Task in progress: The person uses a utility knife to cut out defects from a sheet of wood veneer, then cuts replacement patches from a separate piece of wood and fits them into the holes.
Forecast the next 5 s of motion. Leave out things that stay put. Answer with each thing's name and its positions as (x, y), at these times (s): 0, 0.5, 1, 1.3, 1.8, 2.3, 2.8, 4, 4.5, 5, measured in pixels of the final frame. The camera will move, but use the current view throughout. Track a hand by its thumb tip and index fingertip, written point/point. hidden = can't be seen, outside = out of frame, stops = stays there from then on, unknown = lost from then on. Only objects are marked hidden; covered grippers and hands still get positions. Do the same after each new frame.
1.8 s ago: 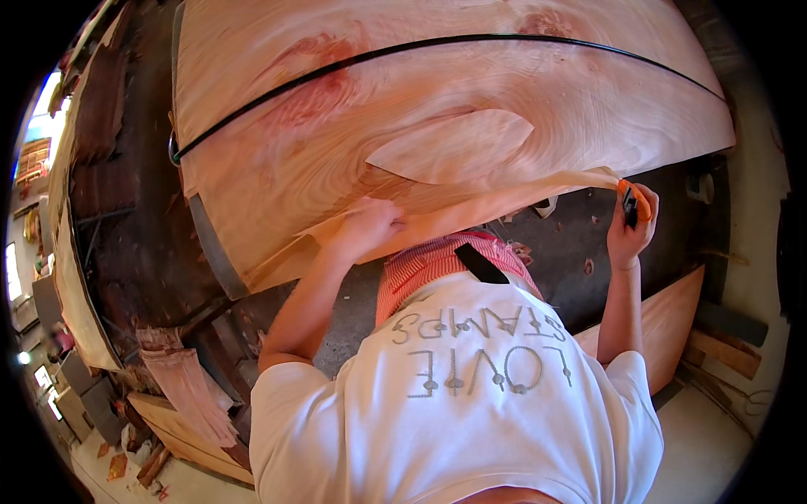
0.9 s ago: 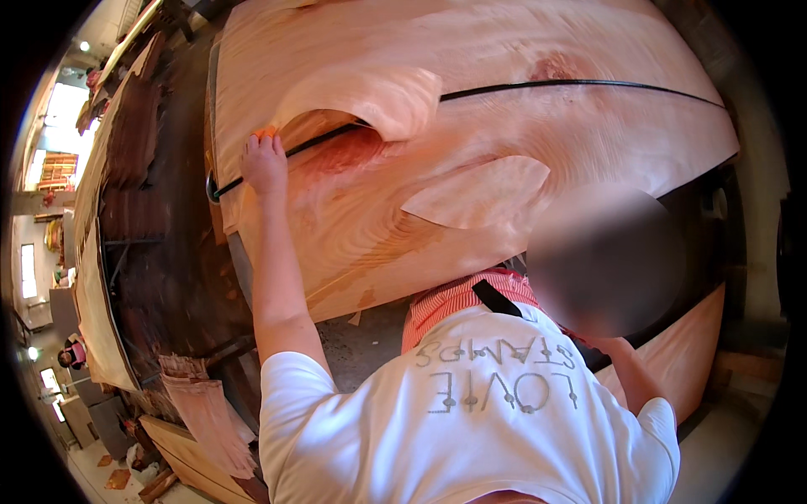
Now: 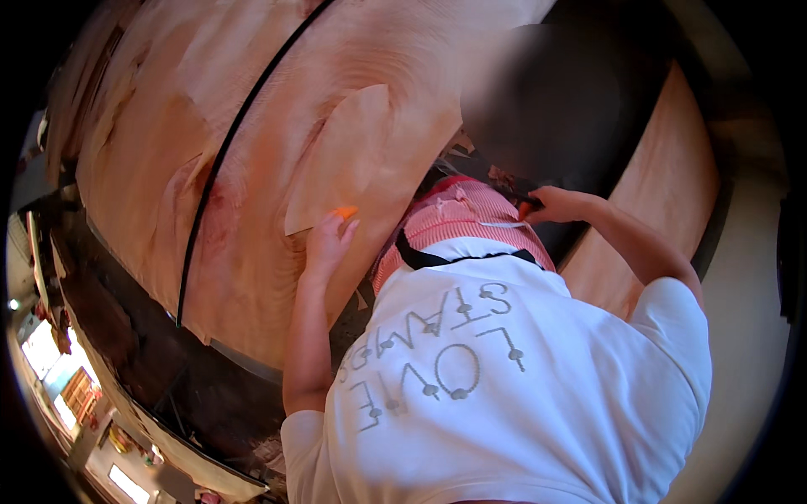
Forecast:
black utility knife: (532, 203) (473, 81) (408, 101) (416, 105) (410, 103) (416, 94) (342, 116) (395, 136) (392, 128) (411, 139)
leaf-shaped veneer patch: (340, 159) (326, 175) (318, 180) stops
white tape strip: hidden hidden (387, 110) (385, 110) (385, 111) (361, 123) (335, 136) (394, 152) (390, 152) (414, 153)
left hand: (355, 223)/(350, 212) (391, 143)/(373, 120) (393, 141)/(371, 117) (395, 141)/(373, 117) (397, 143)/(375, 119) (406, 141)/(384, 113) (357, 172)/(335, 155) (369, 197)/(360, 180) (340, 197)/(335, 196) (363, 216)/(354, 216)
right hand: (526, 220)/(526, 218) (467, 109)/(468, 111) (405, 119)/(412, 122) (413, 121)/(415, 122) (405, 120)/(410, 123) (427, 105)/(432, 101) (349, 135)/(353, 137) (401, 152)/(398, 148) (389, 149)/(397, 145) (414, 155)/(418, 153)

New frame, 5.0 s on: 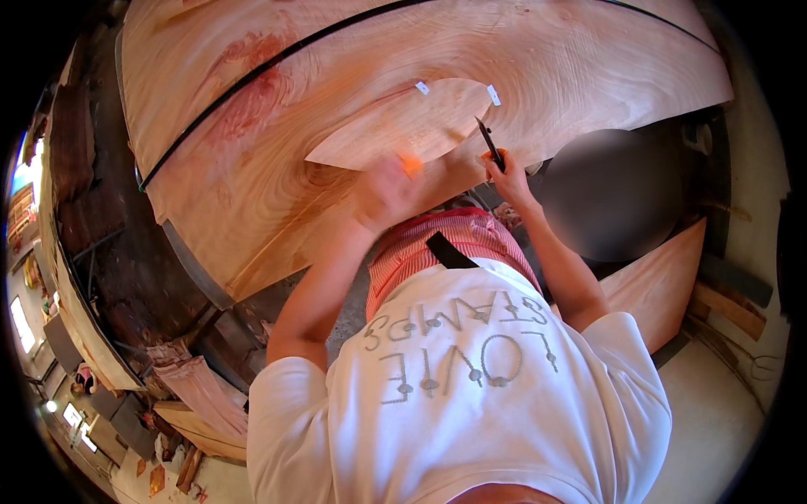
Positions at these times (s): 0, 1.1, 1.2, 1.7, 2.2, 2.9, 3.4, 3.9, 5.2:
black utility knife: (490, 145) (490, 144) (500, 143) (465, 119) (490, 133) (522, 138) (514, 142) (463, 131) (476, 131)
leaf-shaped veneer patch: (403, 125) (403, 125) (403, 125) (403, 125) (403, 125) (386, 75) (405, 125) (404, 128) (399, 130)
white tape strip: (484, 157) (471, 160) (477, 157) (471, 153) (465, 149) (497, 151) (493, 154) (453, 144) (451, 144)
narrow veneer sliver: hidden (404, 153) (387, 173) (319, 302) hidden hidden hidden hidden hidden
left hand: (417, 185)/(409, 179) (387, 160)/(386, 159) (379, 188)/(379, 185) (307, 303)/(305, 303) (420, 225)/(413, 198) (454, 127)/(448, 92) (432, 171)/(429, 137) (430, 182)/(425, 148) (425, 183)/(415, 150)
right hand: (485, 159)/(487, 160) (484, 158)/(481, 154) (490, 156)/(486, 152) (460, 140)/(475, 131) (479, 146)/(478, 145) (507, 149)/(502, 146) (501, 156)/(499, 153) (458, 146)/(470, 139) (467, 142)/(467, 144)

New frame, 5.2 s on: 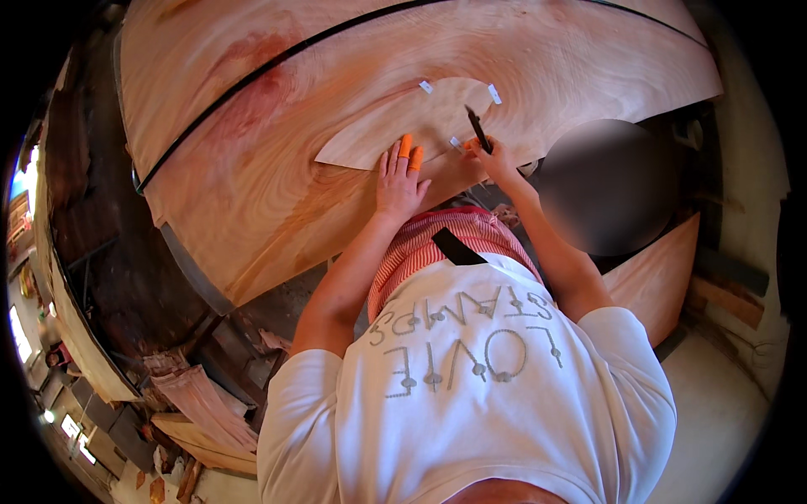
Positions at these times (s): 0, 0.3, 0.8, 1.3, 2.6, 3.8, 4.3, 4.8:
black utility knife: (478, 130) (474, 130) (526, 161) hidden (590, 66) (334, 132) (374, 118) (417, 161)
white tape strip: hidden hidden hidden hidden hidden (369, 166) (373, 132) (404, 161)
left hand: (429, 182)/(420, 149) (380, 179)/(356, 152) (357, 178)/(333, 154) (346, 183)/(323, 160) (346, 183)/(325, 165) (347, 183)/(321, 156) (350, 183)/(324, 156) (403, 208)/(395, 175)
right hand: (470, 141)/(469, 143) (461, 130)/(455, 132) (509, 161)/(500, 162) unknown

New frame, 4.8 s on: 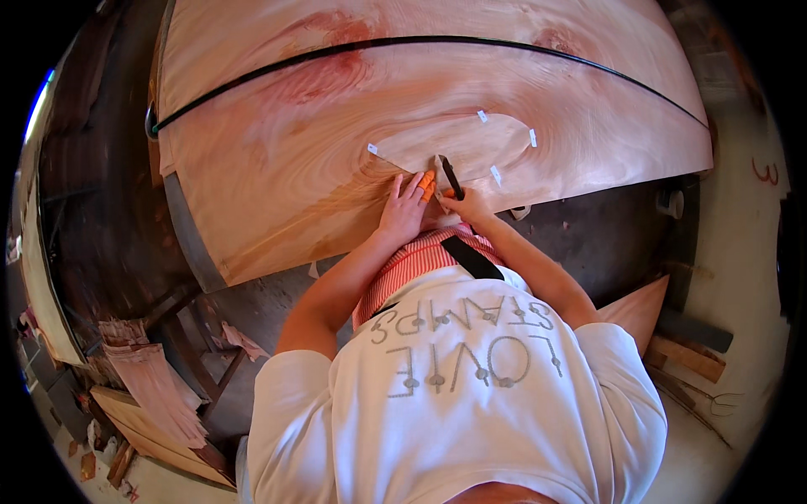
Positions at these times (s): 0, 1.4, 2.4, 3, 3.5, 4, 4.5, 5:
black utility knife: (451, 179) (574, 151) (605, 199) (540, 146) (535, 80) (461, 12) outside outside
leaf-shaped veneer patch: (454, 147) (454, 147) (457, 208) (440, 216) stops
large wood veneer sheet: (435, 82) (449, 75) (444, 89) (439, 60) (409, 83) stops
long black rod: (435, 39) (435, 39) (435, 39) (439, 146) (433, 82) (403, 50) (387, 48) (372, 41)
left hand: (431, 219)/(431, 187) (463, 159)/(458, 130) (490, 224)/(473, 194) (352, 179)/(318, 166) (356, 196)/(329, 169) (266, 101)/(249, 97) (267, 86)/(246, 76) (268, 86)/(249, 78)
right hand: (441, 199)/(443, 200) (581, 163)/(578, 150) (604, 205)/(613, 191) (535, 144)/(529, 140) (527, 80)/(523, 78) (455, 14)/(458, 13) outside outside

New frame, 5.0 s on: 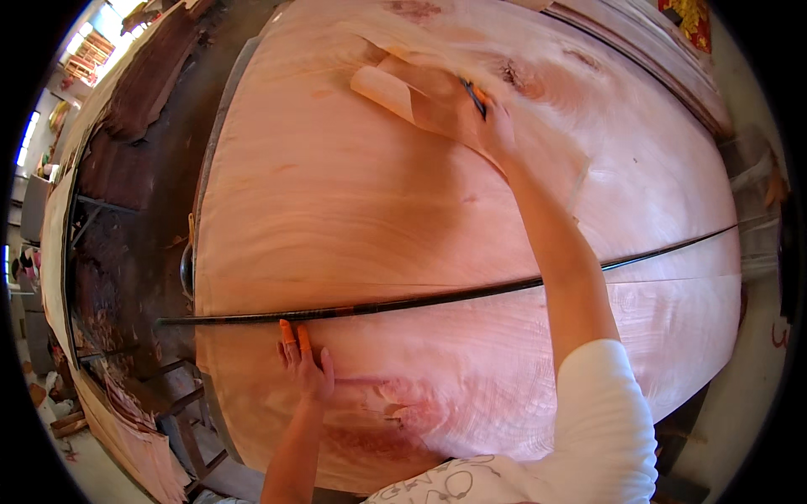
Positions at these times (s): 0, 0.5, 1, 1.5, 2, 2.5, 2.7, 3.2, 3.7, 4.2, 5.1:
black utility knife: (475, 98) (523, 443) (502, 492) (512, 498) outside outside (393, 476) (424, 426) (424, 439) (435, 439) (388, 443)
veneer offcut with cut-out holes: (460, 111) (519, 327) (513, 430) (544, 455) outside (358, 436) (311, 361) (295, 383) (310, 408) (312, 403) (318, 404)
large wood veneer sheet: (454, 296) (469, 333) (462, 351) (469, 355) (449, 386) stops
long black rod: (448, 296) (464, 292) (451, 267) stops
left hand: (323, 350)/(302, 329) (325, 348)/(301, 330) (306, 429)/(283, 414) (313, 448)/(285, 431) (375, 487)/(364, 476) (313, 435)/(319, 413) (269, 398)/(274, 387) (248, 396)/(255, 389) (335, 441)/(331, 425) (359, 433)/(348, 413) (339, 422)/(332, 407)
right hand: (474, 107)/(475, 92) (519, 441)/(525, 428) (501, 493)/(505, 484) (508, 499)/(513, 492) outside outside (379, 484)/(375, 471) (410, 425)/(402, 411) (414, 448)/(409, 441) (423, 447)/(422, 445) (395, 461)/(397, 448)

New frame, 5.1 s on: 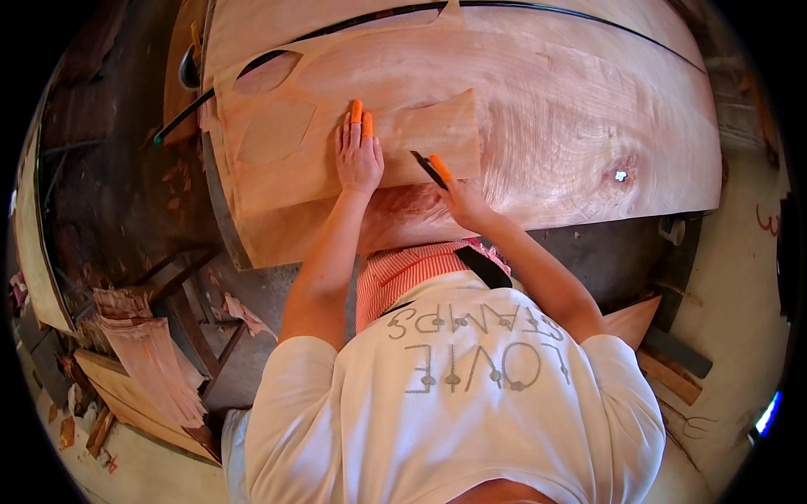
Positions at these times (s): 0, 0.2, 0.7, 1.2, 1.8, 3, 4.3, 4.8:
black utility knife: (430, 170) (395, 158) (453, 180) (468, 145) (413, 118) (475, 188) (488, 144) (484, 127)
left hand: (376, 140)/(369, 117) (375, 140)/(374, 118) (388, 145)/(373, 119) (389, 146)/(372, 121) (393, 147)/(369, 118) (434, 154)/(432, 124) (433, 154)/(432, 124) (427, 143)/(419, 111)
right hand: (442, 192)/(440, 179) (412, 185)/(415, 183) (487, 191)/(466, 182) (503, 133)/(464, 143) (445, 100)/(426, 108) (479, 213)/(482, 211) (472, 159)/(478, 150) (470, 145)/(475, 135)

